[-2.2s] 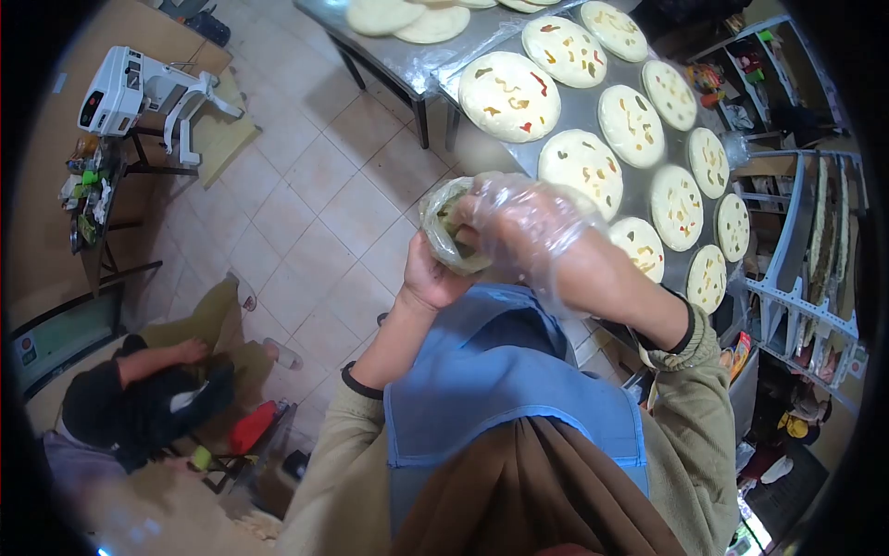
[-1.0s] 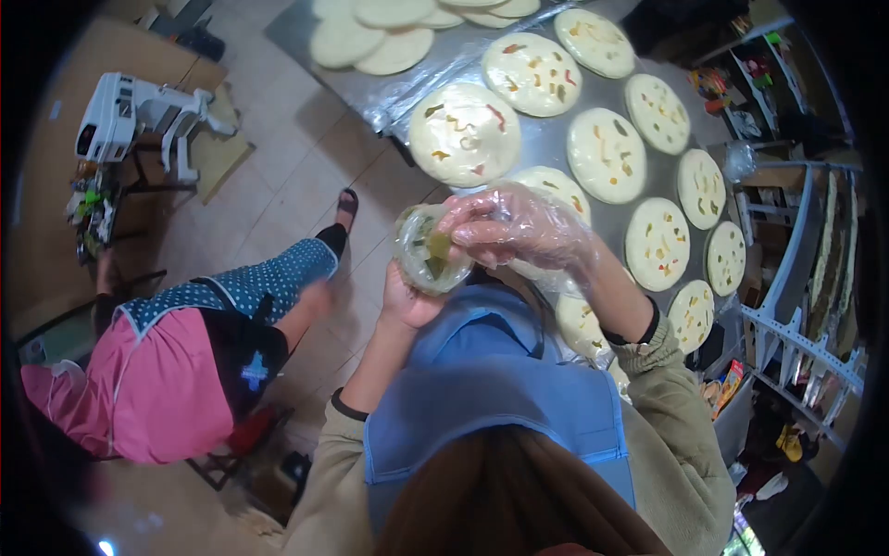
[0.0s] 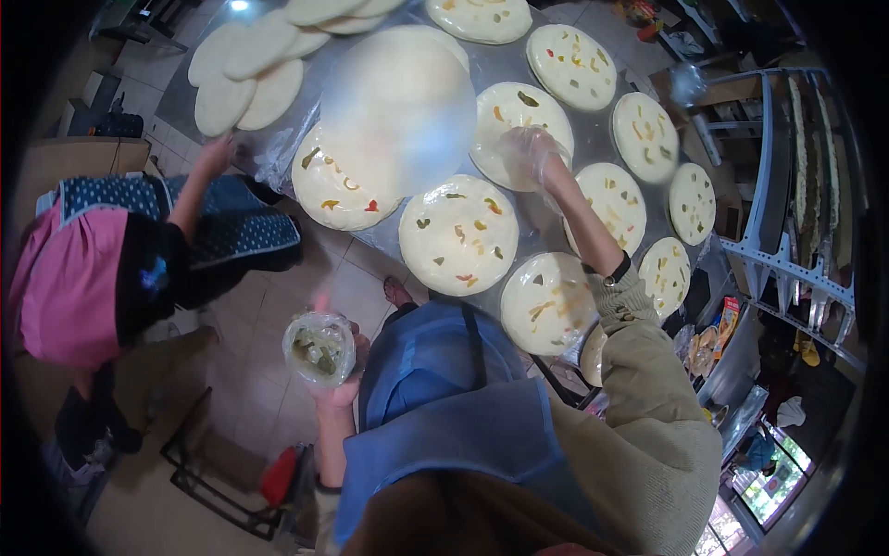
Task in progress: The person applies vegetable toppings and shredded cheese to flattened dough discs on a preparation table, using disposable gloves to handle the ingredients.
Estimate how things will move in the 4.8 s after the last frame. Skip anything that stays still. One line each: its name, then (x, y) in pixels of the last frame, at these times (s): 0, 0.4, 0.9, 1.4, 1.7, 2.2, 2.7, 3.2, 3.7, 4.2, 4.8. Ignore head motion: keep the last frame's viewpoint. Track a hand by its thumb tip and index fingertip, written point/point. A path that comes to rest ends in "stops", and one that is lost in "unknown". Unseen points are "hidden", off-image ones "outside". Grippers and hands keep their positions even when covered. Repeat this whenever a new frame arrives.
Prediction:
small plastic-lined cup of green pepper pieces: (320, 349) (320, 349) (329, 347) (307, 338) (272, 350) (268, 341) (300, 326) (312, 327) (318, 331) (308, 341) (278, 345)
green pepper slice: (501, 168) (543, 131) (543, 130) (543, 130) (543, 130) (543, 130) (543, 130) (543, 130) (543, 130) (543, 130) hidden
left hand: (294, 335)/(320, 292) (296, 334)/(319, 296) (301, 336)/(324, 296) (280, 328)/(309, 290) (255, 343)/(283, 306) (258, 332)/(281, 303) (276, 320)/(300, 288) (293, 320)/(302, 287) (293, 327)/(310, 294) (290, 332)/(321, 309) (259, 334)/(280, 317)
right hand: (504, 146)/(505, 141) (554, 129)/(552, 127) (571, 117)/(574, 114) (291, 382)/(272, 368) (283, 407)/(273, 401) (262, 386)/(260, 382) (405, 228)/(399, 224) (557, 169)/(555, 168) (509, 189)/(510, 179) (309, 400)/(304, 391) (270, 375)/(273, 353)

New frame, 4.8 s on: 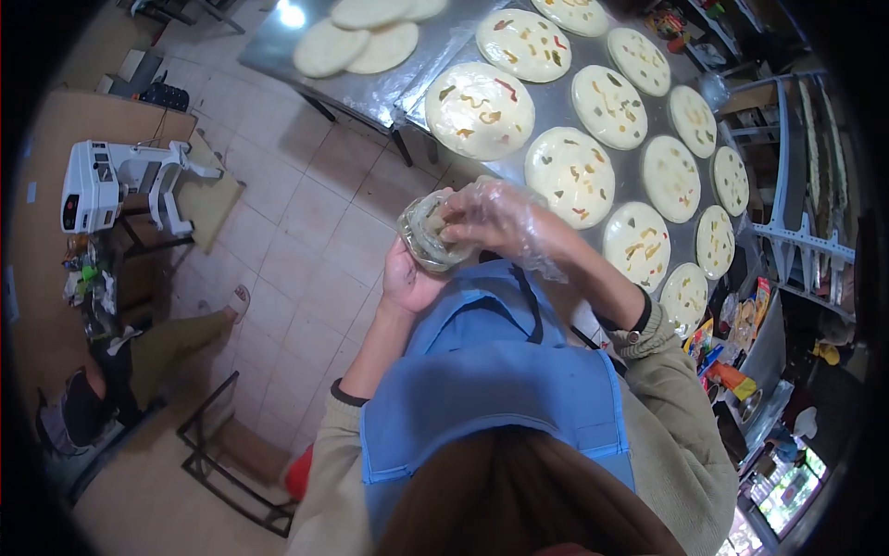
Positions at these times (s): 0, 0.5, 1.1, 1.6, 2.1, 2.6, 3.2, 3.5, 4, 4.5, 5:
small plastic-lined cup of green pepper pieces: (433, 232) (427, 236) (406, 255) (414, 232) (426, 184) (430, 142) (408, 160) (409, 168) (429, 213) (467, 243) (570, 265)
green pepper slice: hidden hidden hidden hidden hidden (429, 120) (475, 70) stops
left hand: (411, 219)/(446, 199) (408, 219)/(445, 198) (388, 244)/(426, 223) (398, 223)/(426, 202) (407, 171)/(436, 153) (405, 134)/(434, 113) (383, 155)/(403, 133) (377, 162)/(400, 140) (419, 203)/(442, 190) (467, 232)/(488, 224) (561, 252)/(578, 242)
right hand: (452, 238)/(450, 221) (437, 241)/(440, 229) (430, 283)/(434, 262) (422, 247)/(418, 227) (443, 177)/(441, 166) (439, 101)/(438, 112) (483, 68)/(477, 63) (476, 77)/(473, 75) (443, 239)/(440, 236) (495, 272)/(493, 262) (630, 259)/(614, 258)

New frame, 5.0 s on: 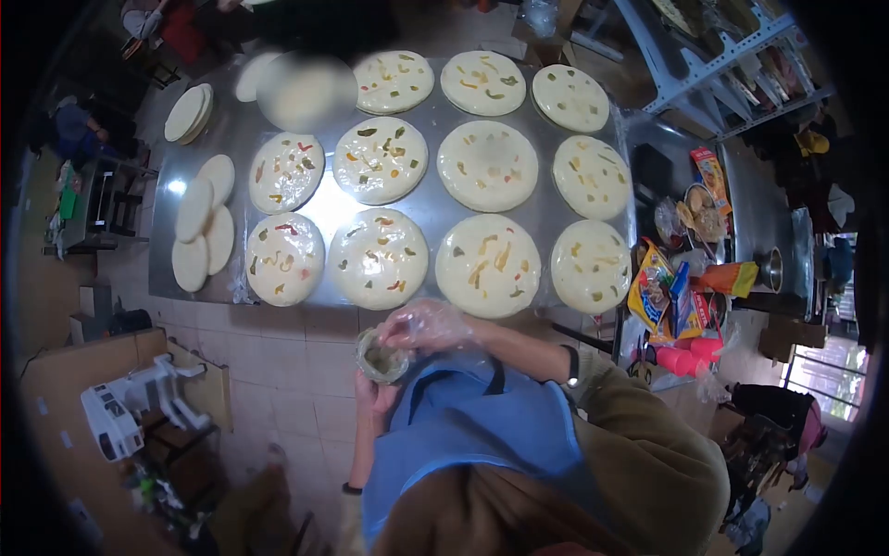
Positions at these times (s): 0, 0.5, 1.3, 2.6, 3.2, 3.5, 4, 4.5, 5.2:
small plastic-lined cup of green pepper pieces: (382, 356) (408, 350) (300, 373) (500, 363) (671, 354) (680, 359) (700, 337) (723, 258) hidden
black bowl with red interior: (670, 224) (670, 224) (670, 224) (670, 224) (670, 224) (670, 224) (665, 222) (647, 201) (481, 420)
crumpled clear plastic bag with scraps: hidden hidden hidden (667, 227) (667, 227) (667, 227) (663, 220) (642, 202) (479, 420)
left hand: (366, 351)/(378, 331) (393, 349)/(399, 328) (289, 372)/(290, 355) (506, 354)/(520, 349) (641, 295)/(636, 301) (661, 222)/(650, 212) (655, 215)/(647, 213) (626, 195)/(614, 198) (467, 450)/(451, 426)
right hand: (387, 342)/(385, 343) (561, 197)/(551, 197) (291, 102)/(292, 103) (517, 390)/(515, 364) (673, 372)/(676, 361) (679, 371)/(686, 363) (700, 349)/(707, 342) (728, 277)/(727, 268) (648, 197)/(645, 186)

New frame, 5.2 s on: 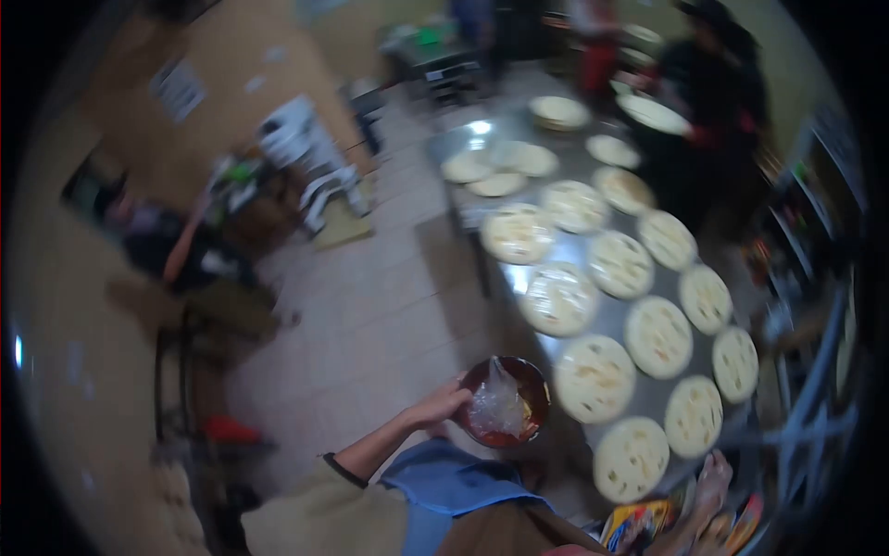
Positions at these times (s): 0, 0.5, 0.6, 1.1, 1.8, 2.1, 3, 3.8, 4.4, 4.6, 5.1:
black bowl with red interior: (501, 402) (301, 339) (276, 326) (211, 343) (162, 321) (157, 320) (155, 297) (155, 255) (151, 245) (151, 246) (147, 255)
crumpled clear plastic bag with scraps: (497, 403) (296, 340) (271, 329) (208, 342) (160, 319) (154, 318) (153, 295) (151, 254) (149, 247) (149, 247) (142, 254)
left hand: (470, 402)/(479, 388) (276, 345)/(286, 339) (256, 337)/(266, 333) (199, 350)/(208, 350) (156, 325)/(163, 324) (151, 326)/(157, 327) (149, 301)/(155, 301) (153, 261)/(159, 263) (147, 249)/(150, 253) (148, 250)/(151, 255) (145, 260)/(149, 264)
right hand: (708, 456)/(713, 451) (428, 309)/(438, 305) (389, 289)/(399, 285) (215, 274)/(215, 276) (151, 297)/(153, 303) (156, 280)/(156, 288) (182, 243)/(181, 250) (152, 256)/(151, 253) (149, 249)/(150, 247) (148, 249)/(149, 247) (143, 254)/(142, 256)

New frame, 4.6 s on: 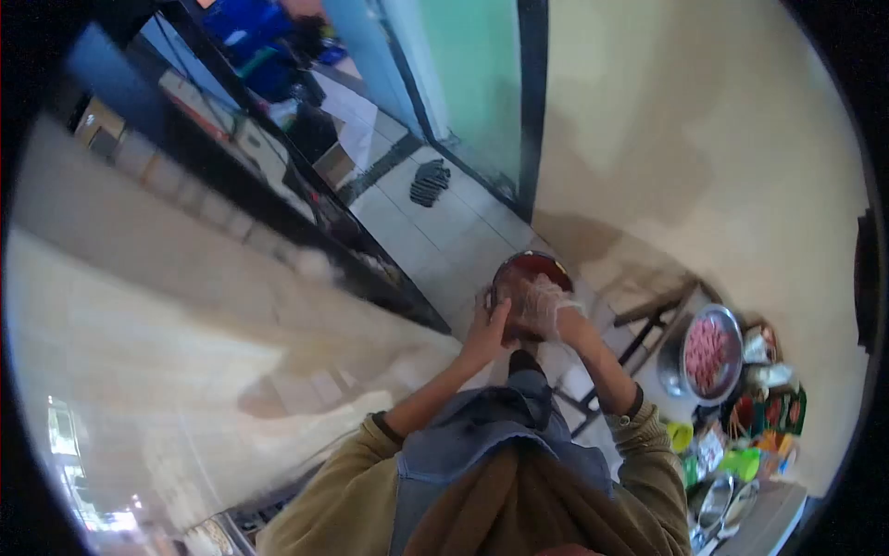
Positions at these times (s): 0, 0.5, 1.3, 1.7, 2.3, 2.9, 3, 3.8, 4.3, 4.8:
black bowl with red interior: (532, 293) (460, 169) (347, 65) (323, 62) (278, 81) (266, 91) (267, 91) (263, 97) stops
crumpled clear plastic bag with scraps: (520, 297) (458, 182) (350, 75) (329, 76) (287, 93) (288, 113) stops
left hand: (505, 300)/(490, 289) (443, 187)/(443, 196) (337, 73)/(337, 87) (314, 64)/(314, 76) (272, 80)/(268, 90) (267, 93)/(256, 98) (269, 93)/(257, 97) (267, 96)/(256, 102) stops
right hand: (511, 316)/(517, 281) (453, 170)/(443, 156) (349, 62)/(343, 55) (325, 68)/(314, 65) (281, 88)/(275, 87) (275, 102)/(274, 106) (279, 102)/(276, 106) (272, 102)/(269, 105) (280, 98)/(278, 103) (275, 105)/(274, 108)

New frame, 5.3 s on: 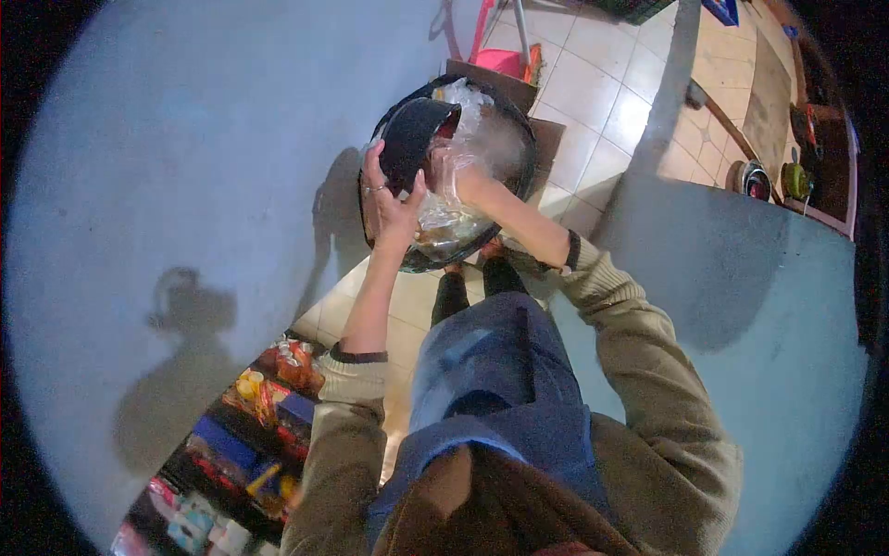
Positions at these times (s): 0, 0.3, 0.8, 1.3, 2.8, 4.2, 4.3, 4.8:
black bowl with red interior: (418, 143) (393, 148) (351, 192) (317, 365) (370, 544) (274, 507) (268, 504) (253, 498)
left hand: (423, 172)/(380, 141) (397, 169)/(347, 150) (329, 225)/(326, 220) (305, 396)/(324, 366) (380, 548)/(382, 539) (303, 532)/(303, 527) (300, 529)/(299, 524) (284, 525)/(284, 521)
right hand: (434, 176)/(437, 168) (469, 184)/(461, 173) (465, 188)/(462, 180) (406, 250)/(413, 246) (359, 545)/(359, 545) (273, 509)/(270, 503) (266, 505)/(263, 500) (252, 498)/(251, 494)

